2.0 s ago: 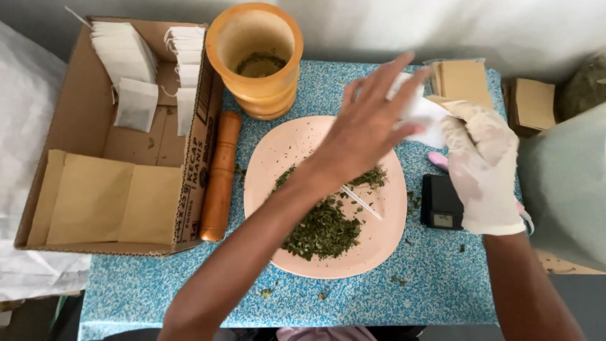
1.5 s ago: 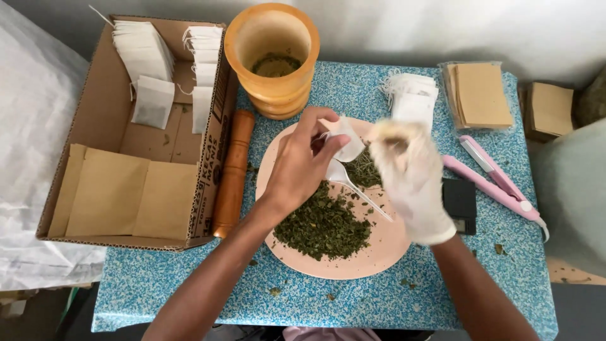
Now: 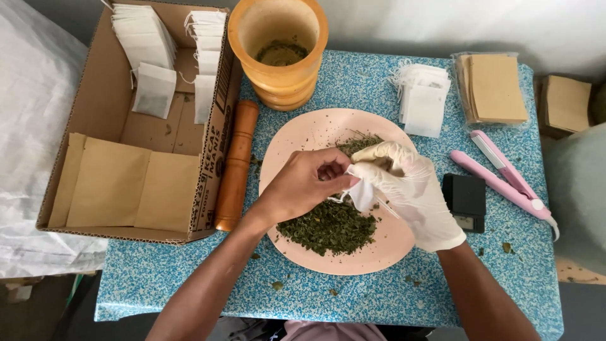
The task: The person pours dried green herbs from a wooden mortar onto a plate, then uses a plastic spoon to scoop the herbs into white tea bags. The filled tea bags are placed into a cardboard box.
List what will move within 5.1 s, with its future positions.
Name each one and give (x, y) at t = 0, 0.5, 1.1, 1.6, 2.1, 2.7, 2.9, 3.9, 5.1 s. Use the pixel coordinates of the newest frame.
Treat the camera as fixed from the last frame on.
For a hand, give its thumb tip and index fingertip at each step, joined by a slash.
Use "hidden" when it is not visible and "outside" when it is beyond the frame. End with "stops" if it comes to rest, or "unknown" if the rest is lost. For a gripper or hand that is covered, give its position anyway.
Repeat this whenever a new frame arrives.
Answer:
white drawstring tea bag: (360, 189) (359, 189) (345, 173) (343, 171) (349, 183) (345, 157) (343, 152) (329, 145) (343, 155)
white drawstring tea bag: hidden hidden (368, 196) (370, 194) hidden hidden hidden (362, 182) (420, 102)
left hand: (351, 184)/(355, 178) (345, 182)/(349, 176) (348, 184)/(353, 183) (350, 177)/(360, 169) (340, 172)/(356, 167) (344, 157)/(346, 160) (344, 158)/(352, 152) (339, 159)/(341, 147) (336, 155)/(340, 148)
right hand: (348, 176)/(353, 165) (355, 183)/(360, 175) (360, 179)/(362, 176) (369, 172)/(370, 169) (367, 177)/(365, 165) (335, 193)/(348, 167) (346, 170)/(352, 163) (354, 160)/(356, 163) (397, 128)/(408, 115)

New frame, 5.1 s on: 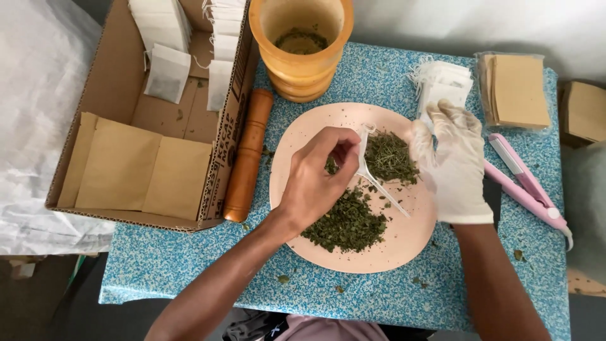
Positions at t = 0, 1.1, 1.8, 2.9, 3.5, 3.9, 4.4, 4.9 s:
white drawstring tea bag: (363, 150) (366, 143) (358, 146) (368, 166) (370, 173) (372, 173) (378, 175) (375, 170)
left hand: (354, 149)/(360, 142) (366, 160)/(368, 135) (356, 150)/(358, 140) (371, 166)/(383, 157) (371, 164)/(379, 162) (372, 167)/(380, 166) (376, 172)/(382, 169) (375, 178)/(381, 155)
right hand: (416, 125)/(428, 113) (366, 152)/(377, 147) (380, 160)/(377, 164) (375, 177)/(383, 161) (374, 179)/(380, 164) (377, 177)/(377, 168) (379, 178)/(377, 172) (375, 178)/(376, 164)

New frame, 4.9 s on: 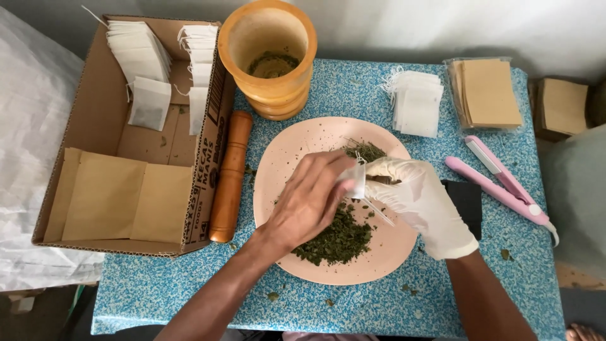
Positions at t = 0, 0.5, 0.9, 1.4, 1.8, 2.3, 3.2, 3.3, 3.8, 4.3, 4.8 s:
white drawstring tea bag: (351, 181) (350, 190) (323, 176) (308, 174) (307, 177) (311, 182) (310, 181) (309, 179) (313, 186) (320, 193) (327, 196)
white plastic spoon: (373, 207) (362, 198) (355, 193) (364, 173) (366, 191) (403, 184) (375, 198) (372, 201) (390, 195) (411, 181) (389, 179)
left hand: (351, 189)/(355, 166) (367, 213)/(361, 164) (344, 197)/(336, 150) (329, 189)/(323, 147) (331, 197)/(316, 154) (334, 196)/(319, 166) (339, 196)/(321, 157) (338, 198)/(319, 156) (340, 211)/(323, 166) (343, 226)/(324, 172) (346, 225)/(329, 177)
right hand: (352, 189)/(353, 175) (355, 190)/(354, 187) (367, 199)/(368, 192) (376, 188)/(376, 180) (385, 202)/(376, 194) (407, 190)/(408, 188) (392, 182)/(379, 188) (388, 185)/(375, 192) (413, 178)/(393, 184) (443, 167)/(417, 169) (413, 175)/(398, 166)

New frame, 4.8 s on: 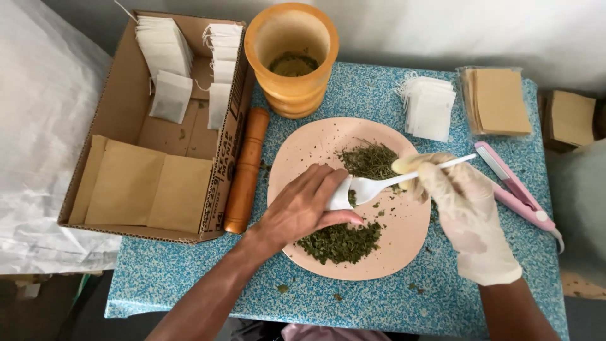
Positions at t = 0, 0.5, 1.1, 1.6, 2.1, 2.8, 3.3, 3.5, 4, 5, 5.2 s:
white drawstring tea bag: (341, 194) (339, 196) (333, 185) (323, 179) (321, 178) (322, 180) (322, 179) (323, 181) (330, 187) (323, 176) (326, 178)
white plastic spoon: (407, 177) (362, 182) (400, 195) (387, 167) (376, 183) (379, 183) (417, 170) (411, 165) (386, 164) (404, 174) (395, 183)
left hand: (359, 223)/(344, 176) (360, 219)/(341, 177) (352, 213)/(337, 161) (348, 211)/(331, 153) (346, 201)/(330, 154) (344, 201)/(329, 153) (345, 206)/(326, 157) (346, 208)/(328, 159) (349, 213)/(333, 164) (339, 194)/(324, 155) (340, 195)/(329, 157)
right hand: (427, 176)/(414, 167) (366, 185)/(351, 175) (412, 208)/(398, 191) (405, 171)/(396, 161) (388, 177)/(378, 177) (396, 176)/(381, 174) (446, 161)/(424, 161) (440, 157)/(424, 151) (397, 164)/(378, 160) (427, 170)/(411, 163) (415, 179)/(399, 172)

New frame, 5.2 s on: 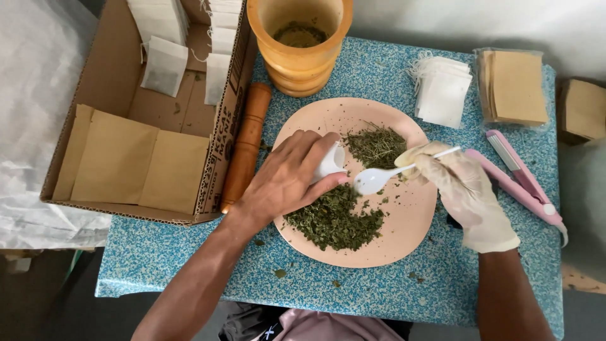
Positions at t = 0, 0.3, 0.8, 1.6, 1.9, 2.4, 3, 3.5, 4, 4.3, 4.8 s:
white plastic spoon: (403, 169) (383, 177) (391, 172) (428, 142) (417, 138) (370, 157) (449, 158) (426, 148) (419, 155) (398, 162) (405, 166)
left hand: (345, 179)/(335, 139) (346, 180)/(341, 135) (349, 180)/(341, 137) (351, 195)/(340, 137) (354, 198)/(341, 139) (353, 195)/(344, 143) stops
right hand: (425, 166)/(409, 157) (401, 168)/(382, 167) (406, 159)/(396, 164) (462, 129)/(441, 130) (448, 125)/(421, 126) (373, 159)/(358, 153) (484, 155)/(460, 148) (461, 139)/(436, 141) (449, 157)/(428, 143) (408, 168)/(400, 163) (423, 172)/(410, 158)

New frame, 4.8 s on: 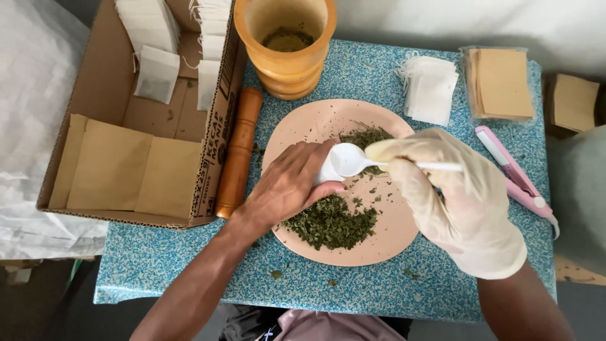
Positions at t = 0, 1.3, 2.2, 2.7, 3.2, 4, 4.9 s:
white plastic spoon: (388, 163) (378, 169) (396, 137) (348, 161) (407, 157) (385, 181) (402, 165)
right hand: (405, 168)/(393, 155) (397, 157)/(375, 160) (430, 126)/(398, 128) (353, 158)/(337, 154) (419, 154)/(402, 152) (398, 161)/(388, 172) (433, 144)/(411, 153)

